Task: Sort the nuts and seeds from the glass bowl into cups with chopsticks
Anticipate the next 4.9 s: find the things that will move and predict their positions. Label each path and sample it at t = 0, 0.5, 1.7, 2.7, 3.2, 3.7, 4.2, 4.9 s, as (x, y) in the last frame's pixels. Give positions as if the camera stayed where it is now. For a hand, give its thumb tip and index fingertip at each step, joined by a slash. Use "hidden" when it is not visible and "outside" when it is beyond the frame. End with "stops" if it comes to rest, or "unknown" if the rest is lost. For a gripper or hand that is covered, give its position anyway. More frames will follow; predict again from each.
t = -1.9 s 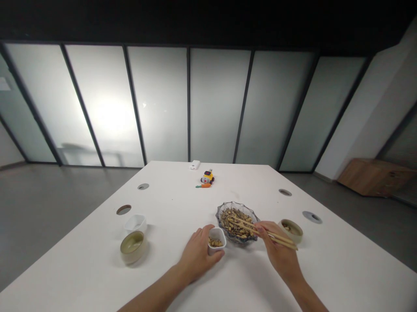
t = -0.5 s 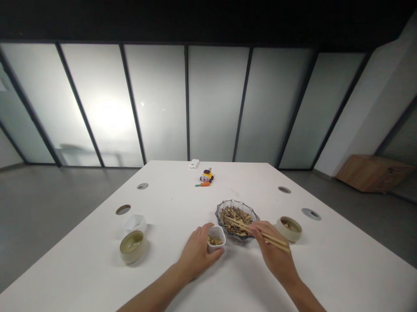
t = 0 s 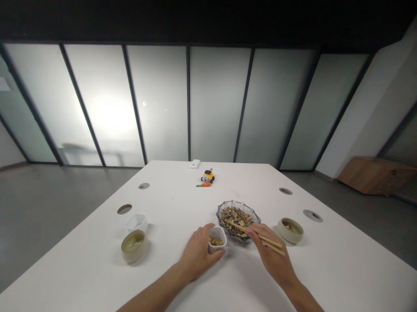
pair of wooden chopsticks: (253, 235) (267, 228) (269, 227) (284, 231) (270, 230) (276, 230) (269, 230) (266, 233)
right hand: (249, 231)/(245, 233) (268, 220)/(261, 224) (272, 220)/(265, 222) (276, 221)/(271, 226) (264, 223)/(262, 228) (272, 221)/(268, 226) (265, 223)/(262, 227) (263, 224)/(259, 232)

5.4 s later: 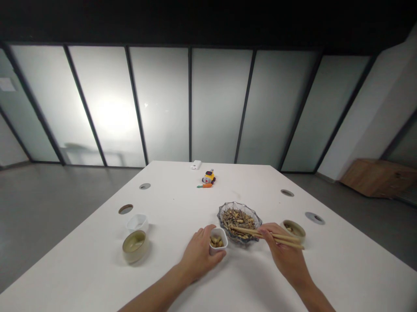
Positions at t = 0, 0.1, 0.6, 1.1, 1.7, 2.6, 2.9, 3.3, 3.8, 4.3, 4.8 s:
pair of wooden chopsticks: (267, 236) (268, 235) (267, 236) (268, 232) (261, 234) (271, 231) (271, 236) (261, 239) (259, 240) (274, 232) (267, 236)
right hand: (261, 228)/(257, 234) (262, 228)/(258, 233) (258, 229)/(255, 235) (273, 223)/(264, 228) (258, 227)/(254, 233) (276, 222)/(267, 228) (264, 227)/(261, 237) (254, 235)/(251, 240) (252, 238)/(249, 242) (273, 224)/(265, 228) (261, 228)/(256, 235)

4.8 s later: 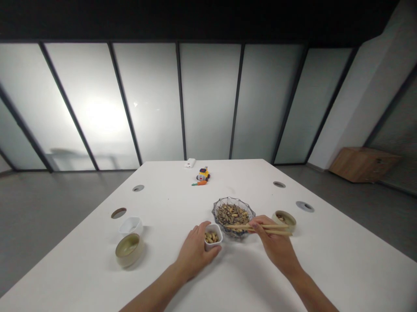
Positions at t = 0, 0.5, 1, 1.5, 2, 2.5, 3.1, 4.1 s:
right hand: (253, 221)/(249, 228) (248, 226)/(243, 229) (249, 224)/(246, 230) (258, 218)/(253, 227) (251, 223)/(248, 230) (246, 228)/(245, 233) (246, 228)/(243, 232) (249, 224)/(246, 228)

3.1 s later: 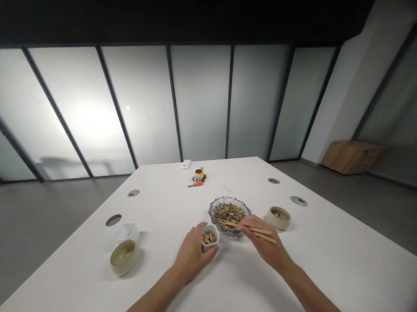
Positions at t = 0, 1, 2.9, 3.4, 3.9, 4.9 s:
pair of wooden chopsticks: (249, 230) (251, 226) hidden (258, 218) (247, 221) (255, 219)

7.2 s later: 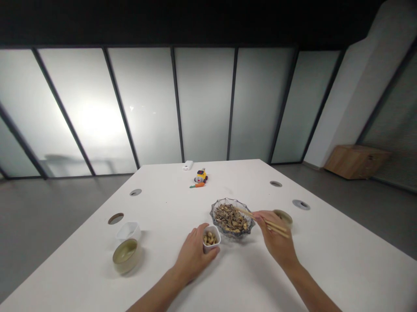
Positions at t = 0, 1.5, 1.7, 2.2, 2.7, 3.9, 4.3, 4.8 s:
pair of wooden chopsticks: (262, 221) (263, 221) (272, 220) (263, 224) (246, 224) (246, 227) (259, 221) (256, 225)
right hand: (257, 216)/(253, 218) (256, 216)/(254, 219) (264, 211)/(258, 215) (253, 218)/(248, 219) (242, 224)/(237, 225) (242, 224)/(237, 226) (257, 216)/(250, 219) (252, 219)/(247, 222)

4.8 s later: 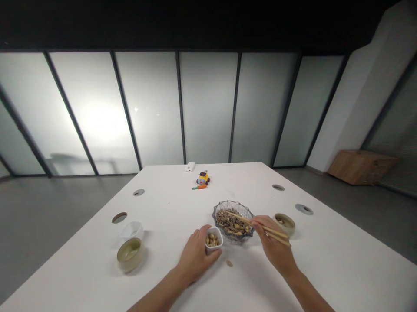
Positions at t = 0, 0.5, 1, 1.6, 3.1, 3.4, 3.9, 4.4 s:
pair of wooden chopsticks: (259, 227) (245, 229) (245, 230) (246, 229) (259, 242) (261, 241) (261, 227) (271, 221)
small tan nut: (229, 263) (229, 263) (229, 263) (229, 263) (231, 266) (230, 264) (217, 230) hidden
right hand: (254, 222)/(249, 224) (241, 228)/(237, 229) (241, 228)/(237, 230) (241, 227)/(236, 229) (257, 229)/(257, 241) (256, 232)/(258, 241) (267, 219)/(260, 226) (265, 212)/(264, 216)

